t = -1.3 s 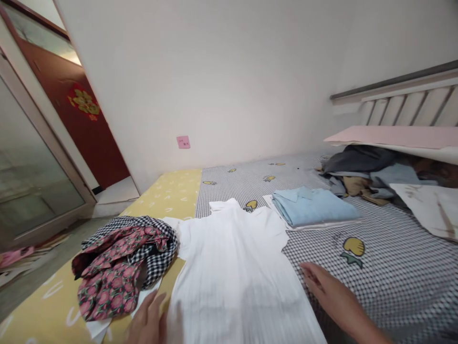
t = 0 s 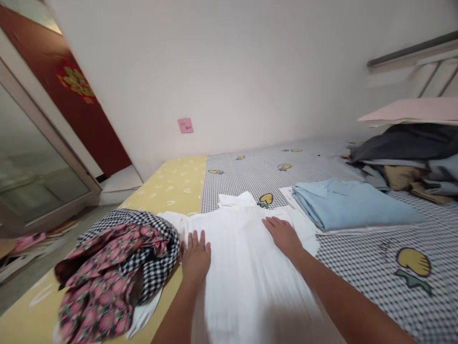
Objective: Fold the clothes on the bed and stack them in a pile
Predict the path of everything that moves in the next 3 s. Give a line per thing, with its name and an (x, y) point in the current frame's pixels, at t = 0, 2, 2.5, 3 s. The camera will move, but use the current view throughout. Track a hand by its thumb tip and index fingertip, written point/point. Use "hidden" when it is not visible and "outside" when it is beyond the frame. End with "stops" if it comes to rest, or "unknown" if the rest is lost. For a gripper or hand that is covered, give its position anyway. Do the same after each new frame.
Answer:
left hand: (205, 244)/(202, 231) (200, 332)/(199, 302) (200, 331)/(199, 302) (203, 333)/(203, 305)

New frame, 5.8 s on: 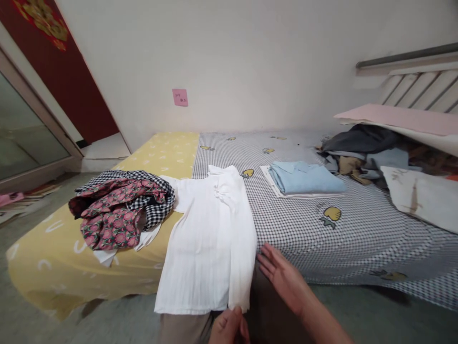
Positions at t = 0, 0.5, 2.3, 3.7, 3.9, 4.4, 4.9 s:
white short-sleeved blouse: (210, 239) (214, 239) (214, 219) (224, 215) (223, 215) (226, 217) (222, 226)
left hand: (238, 304)/(242, 336) (226, 298)/(220, 329) (173, 225)/(177, 228) (215, 190)/(218, 190) (222, 196)/(222, 197) (226, 197)/(225, 190) (231, 241)/(227, 224)
right hand: (271, 247)/(264, 243) (251, 266)/(239, 261) (224, 201)/(225, 192) (223, 199)/(224, 190) (225, 199)/(224, 193) (226, 199)/(225, 194) (232, 207)/(231, 200)

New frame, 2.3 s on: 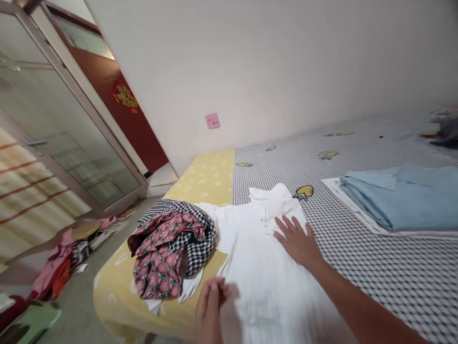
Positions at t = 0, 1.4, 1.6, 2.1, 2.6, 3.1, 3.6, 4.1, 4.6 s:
white short-sleeved blouse: (268, 268) (280, 258) (279, 257) (283, 260) (281, 275) (284, 292) (286, 290) (291, 298) (297, 307)
left hand: (217, 272)/(221, 273) (263, 218)/(266, 218) (273, 226)/(273, 228) (279, 227)/(274, 215) (301, 307)/(289, 272) outside outside outside/(228, 342) outside
right hand: (276, 231)/(275, 218) (275, 230)/(274, 216) (277, 230)/(275, 220) (280, 230)/(276, 220) (291, 243)/(287, 230) outside outside/(354, 340) outside outside

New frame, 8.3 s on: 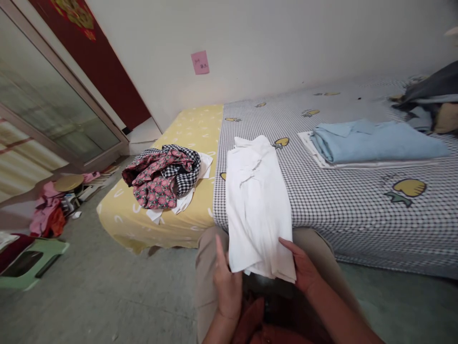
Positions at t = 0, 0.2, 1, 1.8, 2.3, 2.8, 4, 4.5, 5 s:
left hand: (239, 257)/(217, 238) (229, 256)/(221, 241) (228, 263)/(225, 256) (233, 272)/(229, 274) (232, 267)/(235, 282) (233, 272)/(234, 284) (240, 242)/(242, 239) (235, 235)/(238, 233) (229, 231)/(232, 231)

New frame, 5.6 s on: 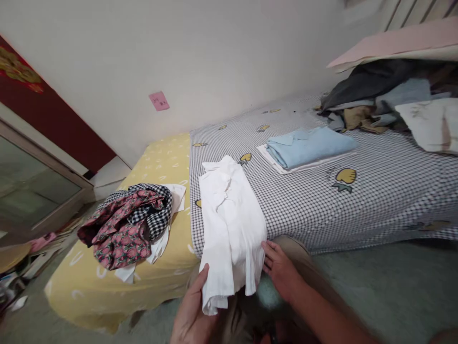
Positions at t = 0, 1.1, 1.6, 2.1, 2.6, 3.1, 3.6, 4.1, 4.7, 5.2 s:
white short-sleeved blouse: (232, 227) (243, 245) (248, 246) (238, 208) (235, 206) (233, 209) (234, 206) (234, 208) (228, 193) (236, 167)
right hand: (260, 241)/(261, 241) (292, 267)/(276, 246) (306, 275)/(305, 247) (257, 182)/(249, 184) (244, 185)/(240, 179) (228, 200)/(225, 192) (246, 203)/(240, 195) (255, 237)/(229, 219) (233, 196)/(229, 192) (240, 177)/(237, 170)

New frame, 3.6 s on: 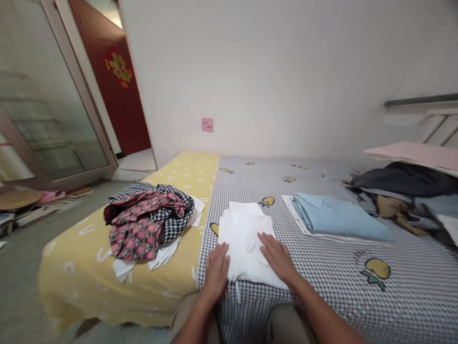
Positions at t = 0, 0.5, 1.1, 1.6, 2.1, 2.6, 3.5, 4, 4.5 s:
white short-sleeved blouse: (248, 244) (250, 246) (250, 229) (268, 207) (258, 245) stops
left hand: (226, 256)/(229, 246) (220, 274)/(222, 262) (216, 285)/(223, 281) (221, 283)/(227, 283) (225, 281)/(228, 285) (230, 278)/(239, 288) (240, 269)/(235, 278) (235, 272)/(228, 284) (246, 248)/(247, 233)
right hand: (262, 246)/(257, 235) (264, 289)/(240, 255) (255, 233)/(250, 228) (269, 218)/(266, 210) (268, 263)/(258, 257) (295, 252)/(287, 249) (280, 252)/(272, 248) (252, 265)/(243, 250) (251, 264)/(242, 250)

